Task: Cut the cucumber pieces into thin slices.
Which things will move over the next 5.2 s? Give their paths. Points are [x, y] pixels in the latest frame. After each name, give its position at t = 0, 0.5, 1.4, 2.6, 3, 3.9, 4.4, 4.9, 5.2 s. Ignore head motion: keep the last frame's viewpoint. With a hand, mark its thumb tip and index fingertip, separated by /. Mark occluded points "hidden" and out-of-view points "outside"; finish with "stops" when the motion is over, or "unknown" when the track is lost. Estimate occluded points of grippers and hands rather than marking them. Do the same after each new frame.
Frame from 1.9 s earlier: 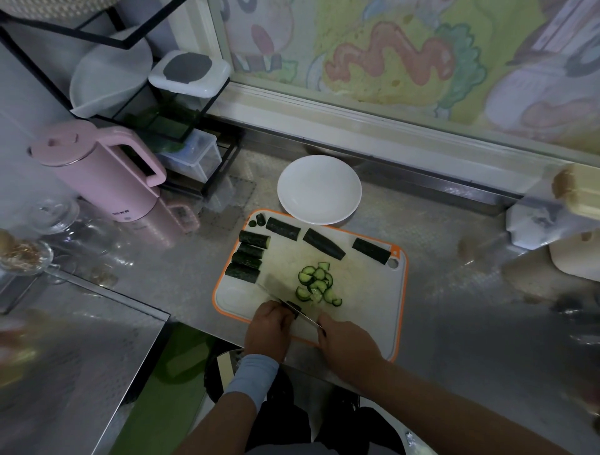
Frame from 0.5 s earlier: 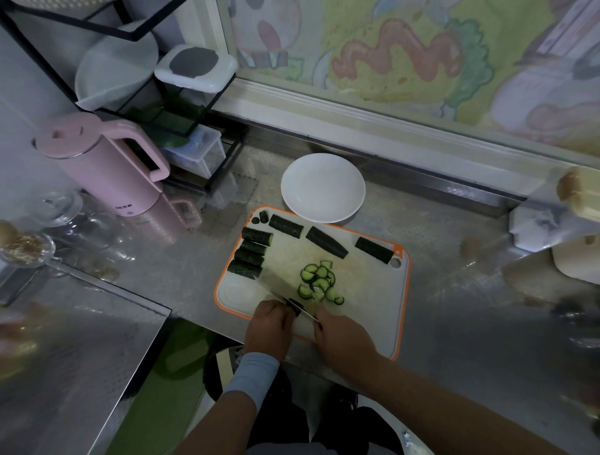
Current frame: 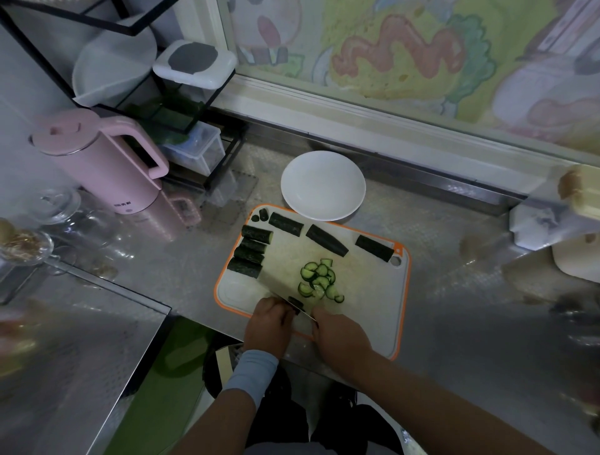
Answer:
kitchen cleaver: [283, 293] [287, 295] [286, 294] [287, 295] [279, 292] [284, 296] [297, 270] [305, 300] [312, 307]
left hand: [289, 317]/[288, 320] [290, 314]/[290, 318] [289, 313]/[289, 317] [289, 311]/[288, 315] [288, 315]/[289, 314] [288, 311]/[287, 315] [296, 312]/[294, 305] [282, 256]/[285, 251] [318, 282]/[320, 272]
right hand: [316, 326]/[318, 325] [319, 321]/[323, 323] [318, 321]/[321, 321] [318, 322]/[322, 325] [309, 315]/[311, 306] [314, 321]/[318, 326] [322, 298]/[328, 302] [335, 307]/[340, 291] [337, 311]/[342, 297]

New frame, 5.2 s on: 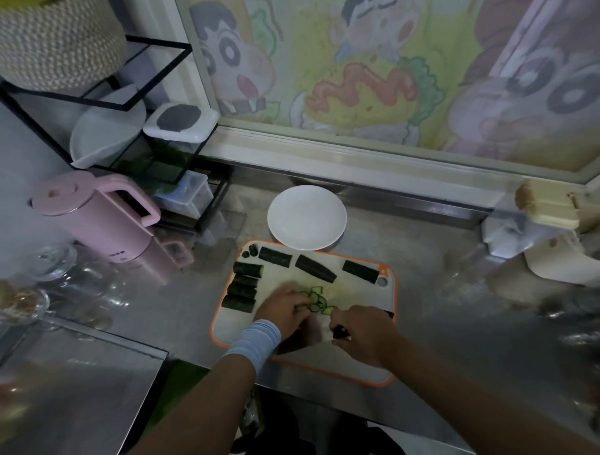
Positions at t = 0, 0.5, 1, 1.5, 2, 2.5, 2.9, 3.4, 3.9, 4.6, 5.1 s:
kitchen cleaver: [305, 336] [305, 340] [299, 334] [299, 335] [304, 335] [327, 310] [365, 261] [371, 250] [311, 279] [308, 308] [339, 287]
pile of cucumber slices: [318, 301] [316, 299] [310, 303] [310, 304] [311, 310] [317, 295] [325, 301] [325, 301] [325, 301] [328, 308] [332, 303]
straight cucumber piece: [360, 271] [360, 271] [360, 271] [360, 271] [360, 271] [360, 271] [360, 271] [363, 268] [267, 278] [256, 304] [291, 305]
left hand: [309, 310]/[311, 300] [321, 311]/[317, 300] [293, 318]/[290, 312] [296, 318]/[292, 312] [248, 305]/[261, 297] [294, 307]/[300, 300] [320, 269]/[328, 266] [352, 265]/[358, 256] [266, 288]/[255, 285] [254, 307]/[248, 303] [290, 288]/[294, 278]
right hand: [329, 338]/[332, 323] [332, 340]/[333, 329] [338, 335]/[340, 326] [341, 333]/[343, 326] [338, 347]/[343, 348] [353, 325]/[359, 333] [385, 286]/[389, 298] [389, 275]/[391, 287] [330, 300]/[335, 317] [319, 337]/[321, 351] [358, 315]/[361, 327]

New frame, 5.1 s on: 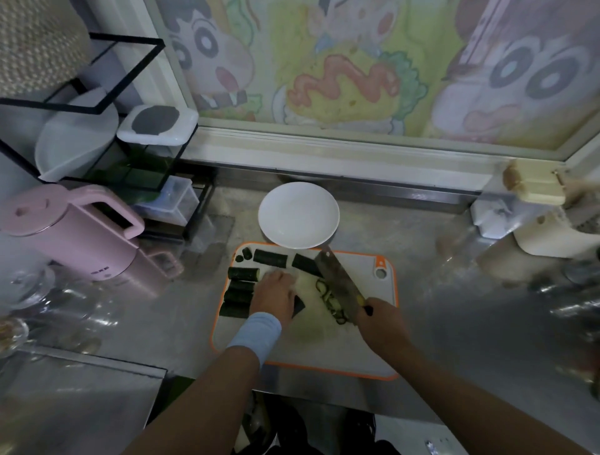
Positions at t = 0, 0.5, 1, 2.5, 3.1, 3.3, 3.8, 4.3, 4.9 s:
kitchen cleaver: [340, 284] [339, 277] [340, 291] [352, 286] [348, 284] [353, 274] [358, 268] [339, 271] [309, 292]
pile of cucumber slices: [332, 302] [332, 302] [332, 302] [354, 274] [354, 275] [352, 280] stops
straight cucumber piece: [295, 307] [295, 307] [301, 302] [300, 317] [297, 320] [296, 321] [296, 321] [296, 321] [308, 306]
left hand: [290, 290]/[292, 279] [296, 265]/[302, 251] [295, 295]/[294, 288] [298, 323]/[291, 310] [314, 309]/[315, 292] [330, 296]/[328, 281] [337, 292]/[338, 292] [301, 280]/[308, 285] [302, 318]/[299, 311]
right hand: [362, 310]/[367, 322] [360, 303]/[366, 314] [361, 313]/[364, 324] [374, 311]/[376, 317] [375, 307]/[378, 316] [376, 297]/[384, 311] [379, 293]/[387, 306] [363, 293]/[369, 304] [337, 312]/[331, 310]

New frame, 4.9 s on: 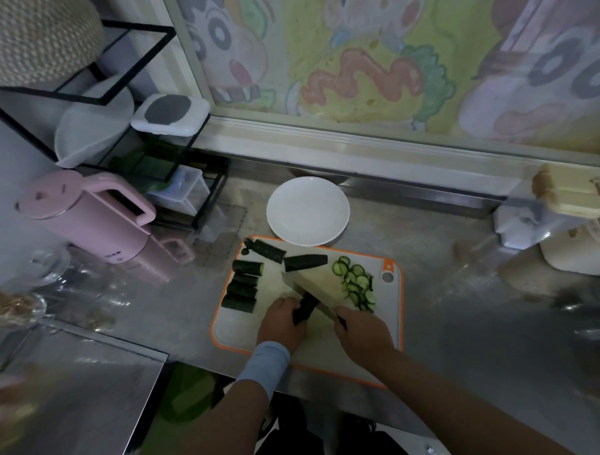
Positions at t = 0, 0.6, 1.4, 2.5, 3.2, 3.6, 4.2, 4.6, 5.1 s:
kitchen cleaver: [309, 292] [303, 295] [307, 296] [306, 297] [309, 304] stops
right hand: [336, 314]/[331, 311] [333, 315]/[323, 301] [337, 316]/[328, 303] [337, 319]/[328, 303] [344, 327]/[333, 313] [342, 325]/[331, 311] [340, 328]/[332, 318] [333, 320]/[328, 311] [339, 325]/[332, 315]

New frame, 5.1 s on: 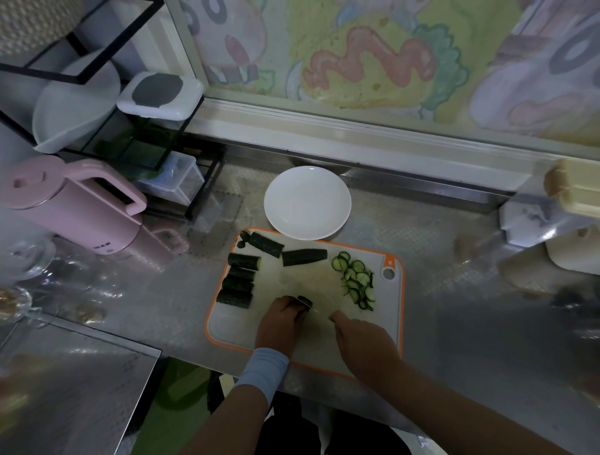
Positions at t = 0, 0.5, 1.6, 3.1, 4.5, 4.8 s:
kitchen cleaver: [305, 300] [296, 295] [298, 301] [286, 295] [296, 302] [283, 296]
right hand: [339, 325]/[331, 314] [327, 340]/[323, 319] [333, 337]/[329, 325] [324, 329]/[319, 309] [329, 339]/[326, 323] [320, 319]/[316, 309]

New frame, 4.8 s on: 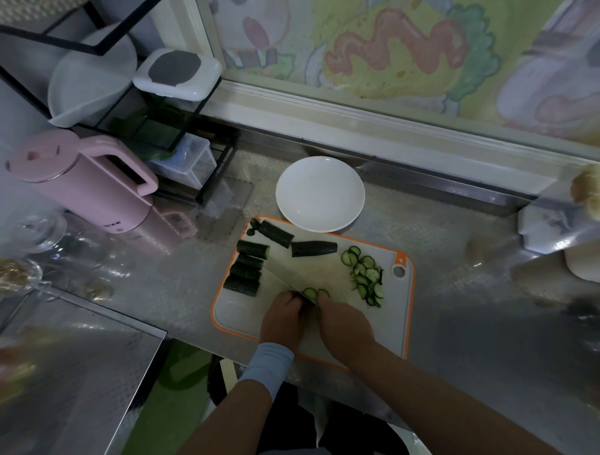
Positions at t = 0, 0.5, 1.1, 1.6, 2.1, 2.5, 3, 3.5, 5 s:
kitchen cleaver: [291, 286] [307, 297] [303, 296] [290, 286] [306, 298] [288, 285] [302, 297] [296, 291] [290, 290]
right hand: [327, 312]/[324, 302] [340, 327]/[343, 325] [336, 332]/[337, 320] [326, 315]/[323, 302] [341, 336]/[343, 326] [324, 313]/[320, 305] [338, 335]/[339, 320] [329, 321]/[326, 305] [323, 326]/[321, 303]

